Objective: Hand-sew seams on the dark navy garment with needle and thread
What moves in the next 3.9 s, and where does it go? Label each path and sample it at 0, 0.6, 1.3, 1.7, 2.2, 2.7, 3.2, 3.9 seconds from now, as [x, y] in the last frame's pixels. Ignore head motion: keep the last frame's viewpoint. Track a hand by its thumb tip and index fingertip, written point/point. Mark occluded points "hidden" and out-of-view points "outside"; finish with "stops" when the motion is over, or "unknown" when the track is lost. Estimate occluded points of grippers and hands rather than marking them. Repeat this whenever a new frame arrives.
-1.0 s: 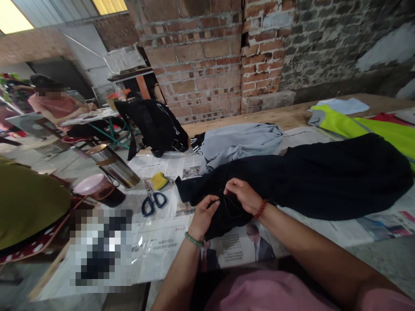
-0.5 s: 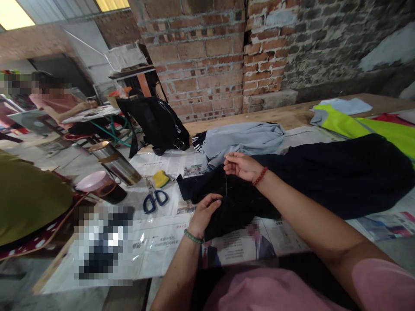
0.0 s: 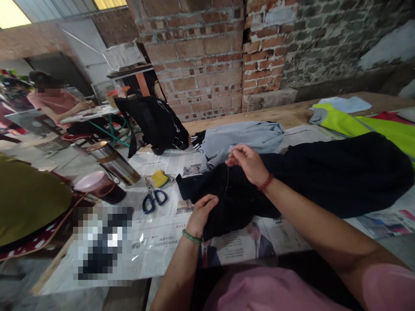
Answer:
dark navy garment: [287, 178] [292, 177] [291, 168] [292, 166] [288, 169] stops
sewing needle with thread: [229, 154] [255, 173] [246, 181] [253, 175] [246, 187] [249, 197] [247, 191] [242, 191]
left hand: [219, 200]/[218, 201] [233, 202]/[233, 200] [241, 199]/[242, 197] [239, 198]/[243, 197] [240, 205]/[248, 203] [242, 206]/[247, 204] [242, 205]/[247, 204] [233, 194]/[234, 196]
right hand: [234, 153]/[232, 154] [259, 175]/[254, 172] [255, 183]/[246, 181] [262, 178]/[253, 175] [256, 183]/[246, 184] [259, 194]/[249, 196] [251, 192]/[240, 183] [248, 195]/[242, 190]

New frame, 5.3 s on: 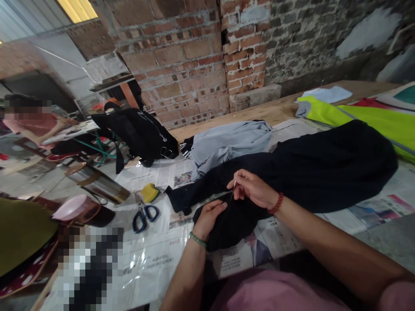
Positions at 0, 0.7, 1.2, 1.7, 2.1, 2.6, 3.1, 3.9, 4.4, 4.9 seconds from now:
sewing needle with thread: [234, 184] [223, 148] [230, 204] [222, 208] [223, 207] [230, 200] [223, 199] [226, 189] [225, 176] [227, 147]
left hand: [227, 204]/[227, 208] [223, 204]/[221, 204] [217, 206]/[213, 203] [218, 207]/[215, 204] [219, 207]/[217, 205] [220, 209]/[222, 207] [219, 207]/[222, 205] [219, 207]/[219, 199] [214, 208]/[214, 203] [211, 201]/[213, 200]
right hand: [234, 178]/[236, 181] [222, 151]/[223, 151] [234, 207]/[230, 210] [227, 211]/[225, 216] [228, 211]/[227, 217] [234, 201]/[230, 201] [228, 203]/[222, 199] [226, 189]/[227, 192] [225, 171]/[228, 173] [229, 149]/[229, 148]

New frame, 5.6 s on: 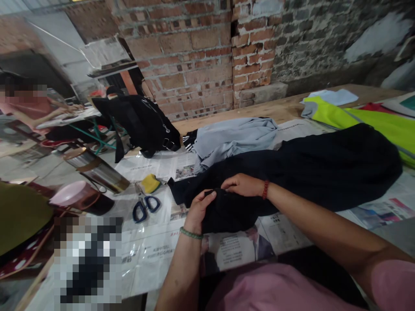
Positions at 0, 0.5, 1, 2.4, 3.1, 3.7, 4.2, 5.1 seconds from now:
sewing needle with thread: [221, 188] [222, 189] [220, 190] [217, 187] [228, 184] [228, 172] [233, 149] [232, 157]
right hand: [228, 190]/[221, 194] [229, 195]/[222, 197] [224, 195]/[221, 196] [220, 198]/[216, 196] [228, 179]/[228, 182] [231, 167]/[229, 169] [236, 150]/[236, 148] [237, 158]/[234, 157]

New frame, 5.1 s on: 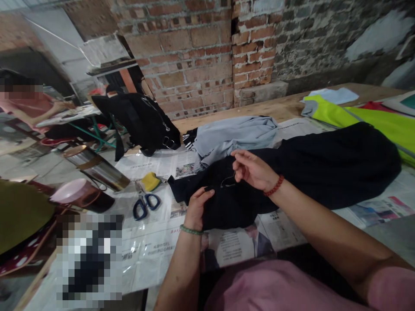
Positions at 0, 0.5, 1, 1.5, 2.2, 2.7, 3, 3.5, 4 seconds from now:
sewing needle with thread: [232, 155] [221, 195] [222, 196] [229, 187] [226, 189] [225, 189] [224, 189] [227, 191] [229, 192]
left hand: [215, 192]/[213, 189] [217, 193]/[214, 188] [218, 195]/[219, 190] [223, 196]/[225, 193] [220, 198]/[224, 192] [219, 199]/[226, 195] [218, 200]/[225, 195] [225, 200]/[228, 192] [227, 198]/[230, 195]
right hand: [237, 156]/[233, 155] [226, 200]/[224, 205] [226, 200]/[224, 204] [233, 189]/[231, 189] [230, 189]/[225, 187] [232, 190]/[239, 199] [236, 187]/[241, 199] [232, 192]/[229, 193] [232, 192]/[229, 193]

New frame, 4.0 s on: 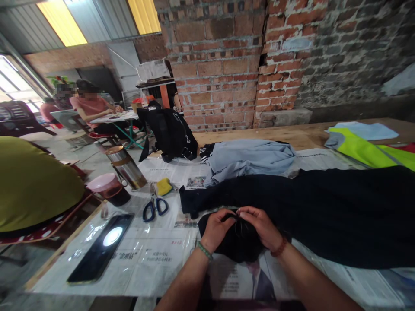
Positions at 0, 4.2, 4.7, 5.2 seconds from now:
dark navy garment: [295, 208] [297, 206] [301, 202] [306, 206]
sewing needle with thread: [237, 213] [285, 205] [289, 203] [318, 195]
left hand: [234, 219]/[238, 217] [176, 202]/[175, 198] [266, 246]/[261, 230] [250, 210]/[250, 212]
right hand: [240, 214]/[237, 214] [288, 207]/[283, 206] [293, 204]/[287, 205] [319, 200]/[314, 199]

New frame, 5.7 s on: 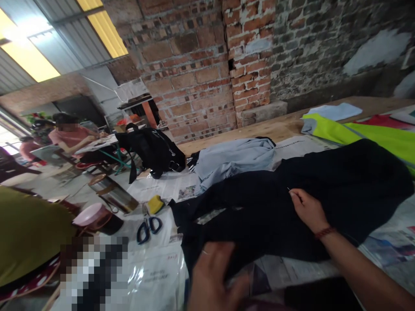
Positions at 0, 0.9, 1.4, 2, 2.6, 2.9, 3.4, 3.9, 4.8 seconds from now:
dark navy garment: [280, 204] [275, 190] [279, 200] [282, 200] [274, 200] [274, 200] [273, 198] [269, 197] [267, 193]
sewing needle with thread: [289, 190] [306, 145] [305, 193] [304, 193] [302, 189] [303, 189] [259, 168] [235, 200] [242, 204]
left hand: [236, 264]/[230, 240] [147, 200]/[147, 196] [171, 253]/[177, 255] [247, 235]/[242, 242] [243, 230]/[246, 231] [249, 239]/[251, 237] [238, 215]/[241, 217] [231, 212]/[233, 211] [231, 203]/[231, 205]
right hand: [293, 194]/[289, 193] [311, 149]/[308, 145] [308, 198]/[306, 194] [308, 199]/[306, 195] [306, 195]/[302, 191] [306, 194]/[303, 189] [264, 173]/[259, 169] [240, 199]/[234, 203] [248, 205]/[245, 210]

